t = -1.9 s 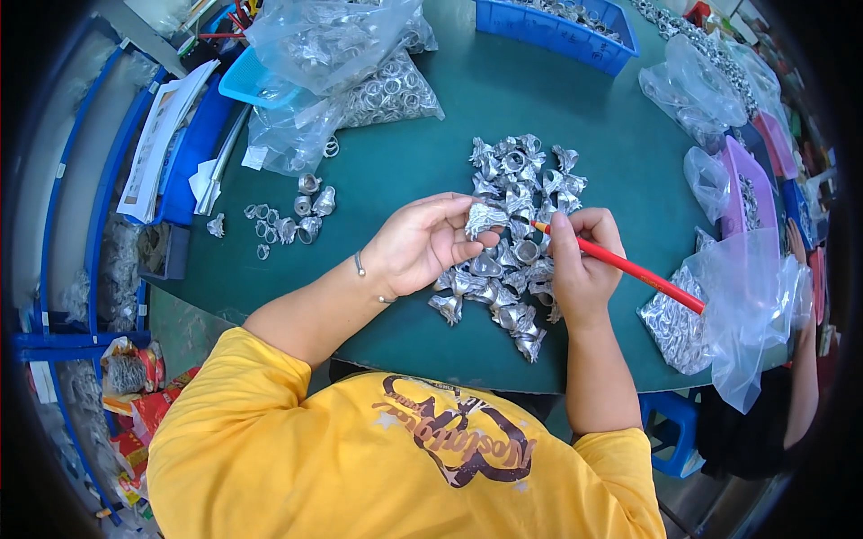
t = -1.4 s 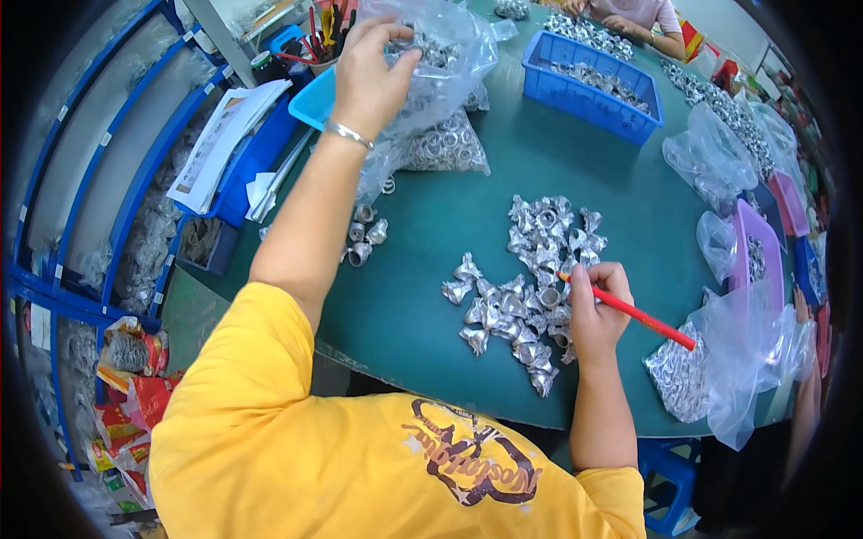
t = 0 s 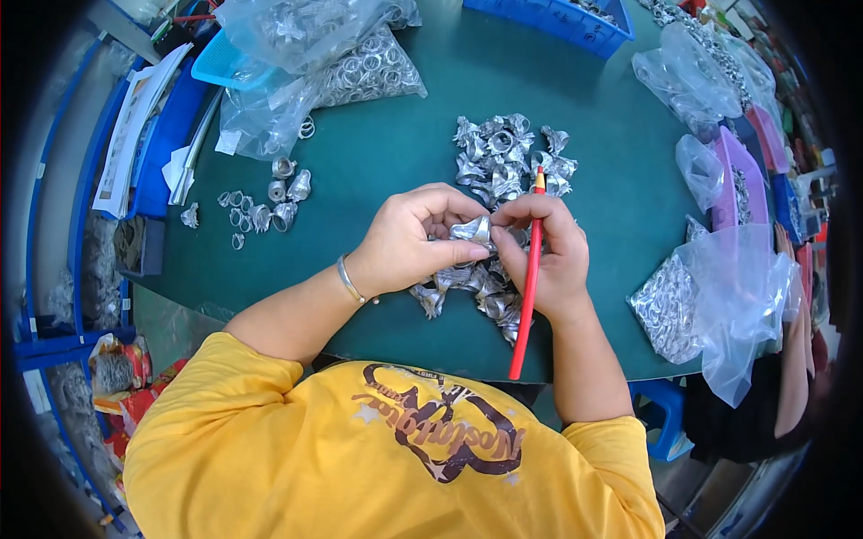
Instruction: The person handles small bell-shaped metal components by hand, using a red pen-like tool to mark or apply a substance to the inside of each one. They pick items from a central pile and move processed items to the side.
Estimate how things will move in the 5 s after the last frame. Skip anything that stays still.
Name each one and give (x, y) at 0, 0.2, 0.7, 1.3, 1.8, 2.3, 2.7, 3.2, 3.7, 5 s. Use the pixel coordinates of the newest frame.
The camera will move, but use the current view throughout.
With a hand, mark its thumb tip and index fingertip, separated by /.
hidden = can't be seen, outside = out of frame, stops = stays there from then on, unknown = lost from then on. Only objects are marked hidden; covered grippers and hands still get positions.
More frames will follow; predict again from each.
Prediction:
red marking pencil: (533, 272) (552, 270) (541, 281) (541, 277) (543, 270) (542, 273) (548, 270) (571, 272) (556, 272) (540, 272)
silver bell-shaped metal piece: (473, 232) (469, 231) (474, 230) (477, 234) (489, 226) (486, 230) (494, 229) (493, 224) (487, 219) (481, 222)
left hand: (472, 254)/(481, 215) (483, 251)/(477, 216) (480, 248)/(481, 216) (479, 255)/(481, 215) (472, 231)/(481, 207) (459, 203)/(472, 207) (467, 222)/(473, 215) (466, 233)/(470, 216) (466, 230)/(464, 205) (479, 239)/(485, 202)
right hand: (496, 230)/(508, 213) (515, 212)/(526, 191) (497, 236)/(511, 222) (492, 238)/(520, 209) (505, 228)/(531, 205) (505, 226)/(523, 207) (522, 218)/(538, 200) (526, 210)/(527, 201) (505, 231)/(537, 202) (493, 234)/(515, 192)

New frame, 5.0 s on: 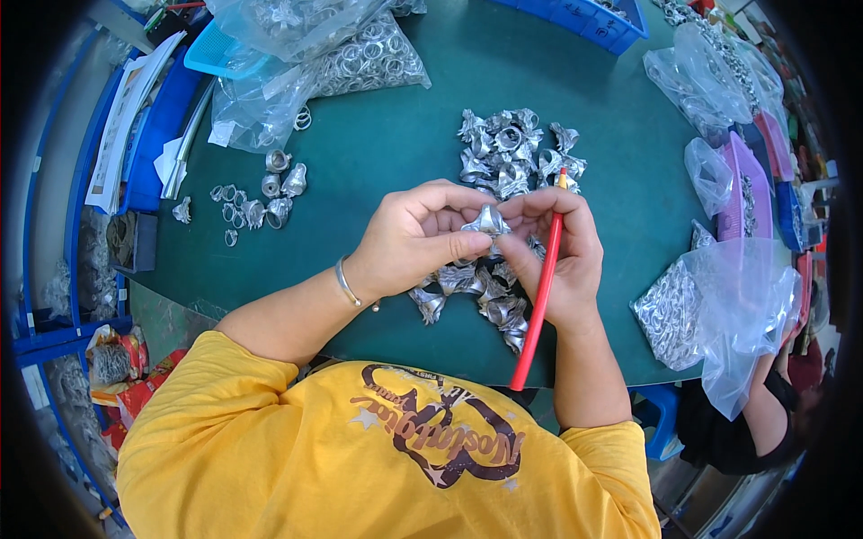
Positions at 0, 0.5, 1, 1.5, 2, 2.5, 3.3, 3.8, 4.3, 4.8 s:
red marking pencil: (546, 279) (599, 305) (600, 300) (597, 301) (616, 291) (613, 267) (571, 269) (545, 286) (612, 274) (559, 276)
silver bell-shaped metal piece: (487, 224) (481, 227) (483, 229) (480, 234) (480, 239) outside hidden hidden hidden hidden
silver bell-shaped metal piece: hidden hidden hidden hidden hidden (405, 230) (467, 198) (492, 237) (487, 218) (486, 222)
left hand: (483, 241)/(491, 202) (481, 245)/(488, 210) (488, 249)/(488, 215) (487, 253)/(486, 221) (487, 254)/(486, 221) outside (485, 218)/(482, 178) (497, 260)/(497, 216) (486, 239)/(487, 209) (490, 245)/(488, 202)
right hand: (499, 237)/(524, 193) (537, 257)/(547, 259) (536, 254)/(547, 255) (530, 256)/(540, 254) (548, 243)/(554, 243) (552, 223)/(557, 228) (534, 215)/(535, 205) (508, 237)/(524, 232) (571, 223)/(564, 212) (500, 238)/(525, 213)

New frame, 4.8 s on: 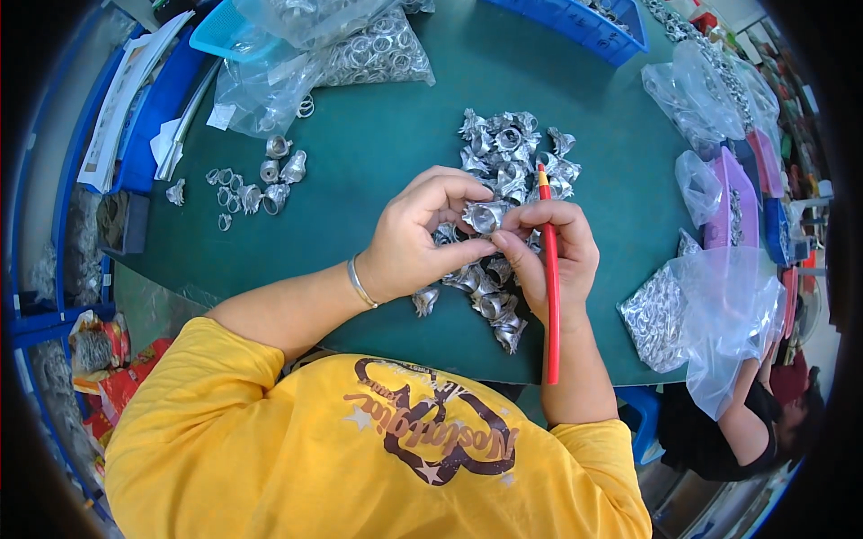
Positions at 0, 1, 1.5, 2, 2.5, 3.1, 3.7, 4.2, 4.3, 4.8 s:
red marking pencil: (553, 272) (591, 283) (614, 265) (617, 258) (615, 258) (605, 269) (592, 274) (581, 291) (581, 290) (584, 284)
silver bell-shaped metal piece: hidden hidden hidden (443, 223) (452, 204) (476, 224) (471, 227) (467, 231) (466, 232) (470, 242)
left hand: (486, 240)/(487, 198) (484, 252)/(491, 217) (477, 256)/(486, 216) outside (448, 232)/(440, 219) (472, 240)/(470, 222) (478, 246)/(479, 211) (472, 253)/(475, 221) (467, 255)/(473, 222) (478, 260)/(480, 231)
right hand: (496, 233)/(523, 210) (526, 239)/(529, 242) (565, 219)/(556, 225) (564, 212)/(555, 217) (564, 211)/(556, 216) (549, 222)/(545, 228) (537, 224)/(534, 224) (523, 247)/(539, 256) (522, 246)/(536, 254) (536, 236)/(544, 243)

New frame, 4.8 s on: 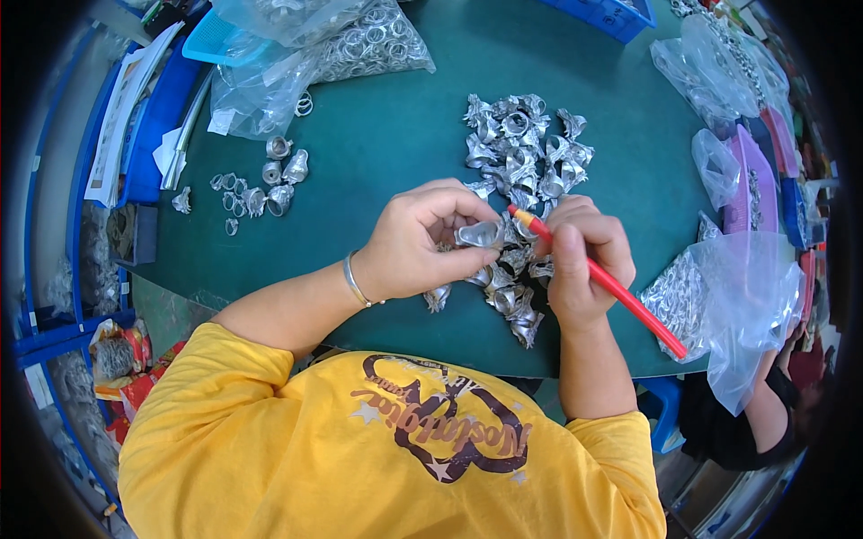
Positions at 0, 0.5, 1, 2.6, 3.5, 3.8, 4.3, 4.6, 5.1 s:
red marking pencil: (601, 278) (570, 267) (590, 260) (558, 271) (609, 284) (621, 286) (622, 273) (649, 269) (645, 259)
silver bell-shaped metal piece: (480, 234) (483, 218) (497, 214) (483, 216) (483, 221) (483, 226) (485, 234) (490, 229) outside
left hand: (490, 253)/(492, 223) (483, 242)/(489, 198) (477, 228)/(482, 214) (486, 239)/(491, 195) (500, 245)/(492, 212) (486, 242)/(492, 206) (491, 251)/(498, 224) (489, 259)/(489, 206) outside
right hand: (549, 227)/(557, 234) (505, 236)/(522, 218) (551, 209)/(565, 190) (516, 223)/(522, 210) (531, 226)/(540, 231) (549, 238)/(558, 242) (537, 230)/(545, 233) (599, 218)/(596, 224) (594, 207)/(588, 217)

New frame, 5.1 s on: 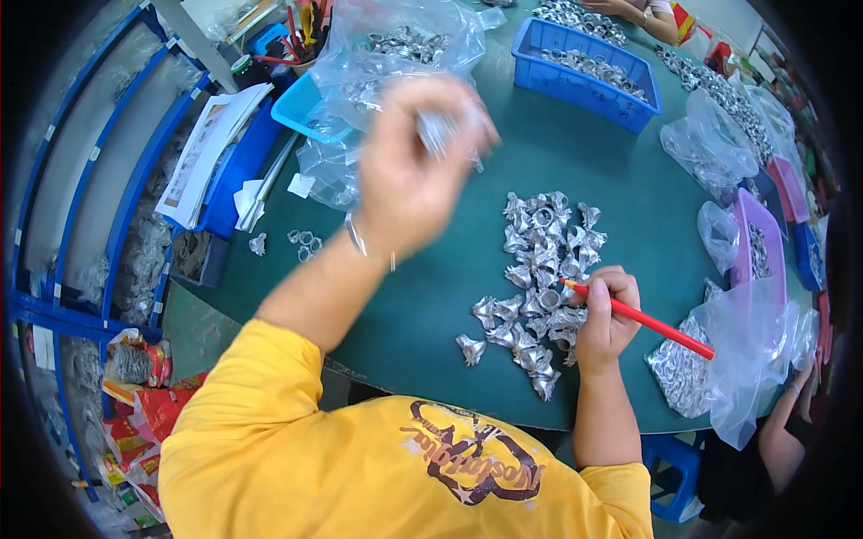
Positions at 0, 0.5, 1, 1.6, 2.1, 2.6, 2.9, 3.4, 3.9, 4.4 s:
red marking pencil: (638, 315) (633, 309) (561, 326) (592, 323) (612, 329) (604, 335) (626, 321) (621, 317) (621, 314) (591, 328)
silver bell-shaped metal piece: (487, 311) (501, 305) (517, 284) (507, 292) (507, 293) (509, 299) (518, 285) (402, 35) hidden hidden
silver bell-shaped metal piece: hidden hidden hidden hidden hidden hidden hidden (484, 307) (489, 303) (503, 294)
left hand: (480, 133)/(468, 96) (510, 319)/(510, 295) (509, 298)/(520, 267) (508, 309)/(510, 284) (503, 302)/(511, 281) (501, 306)/(513, 288) (509, 289)/(509, 267) (407, 63)/(386, 45) (490, 325)/(496, 294) (502, 309)/(505, 293)
right hand: (595, 278)/(591, 286) (585, 275)/(582, 282) (524, 296)/(537, 281) (550, 276)/(549, 252) (559, 302)/(564, 303) (541, 304)/(549, 307) (576, 286)/(578, 296) (571, 281)/(573, 292) (567, 279)/(567, 286) (554, 282)/(558, 263)

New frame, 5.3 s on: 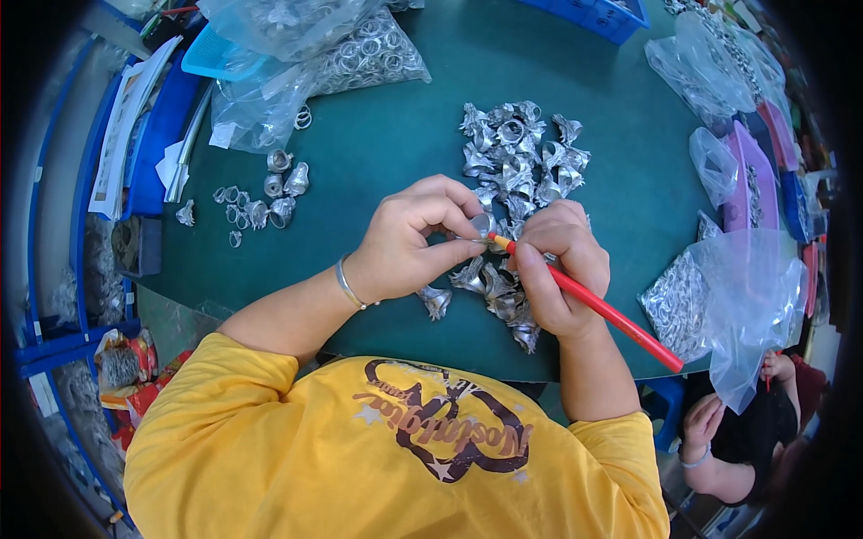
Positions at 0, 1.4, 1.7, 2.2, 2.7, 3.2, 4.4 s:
red marking pencil: (588, 298) (594, 282) (531, 273) (738, 456) hidden hidden hidden
left hand: (475, 250)/(473, 240) (468, 218)/(477, 211) (445, 216)/(450, 212) (452, 218)/(455, 215) (445, 209)/(450, 206) (443, 207)/(448, 204) (456, 214)/(459, 210)
right hand: (519, 249)/(530, 253) (561, 210)/(572, 165) (512, 208)/(516, 187) (722, 377)/(746, 378) (736, 351)/(757, 345) (745, 356)/(766, 342) (754, 433)/(779, 398)

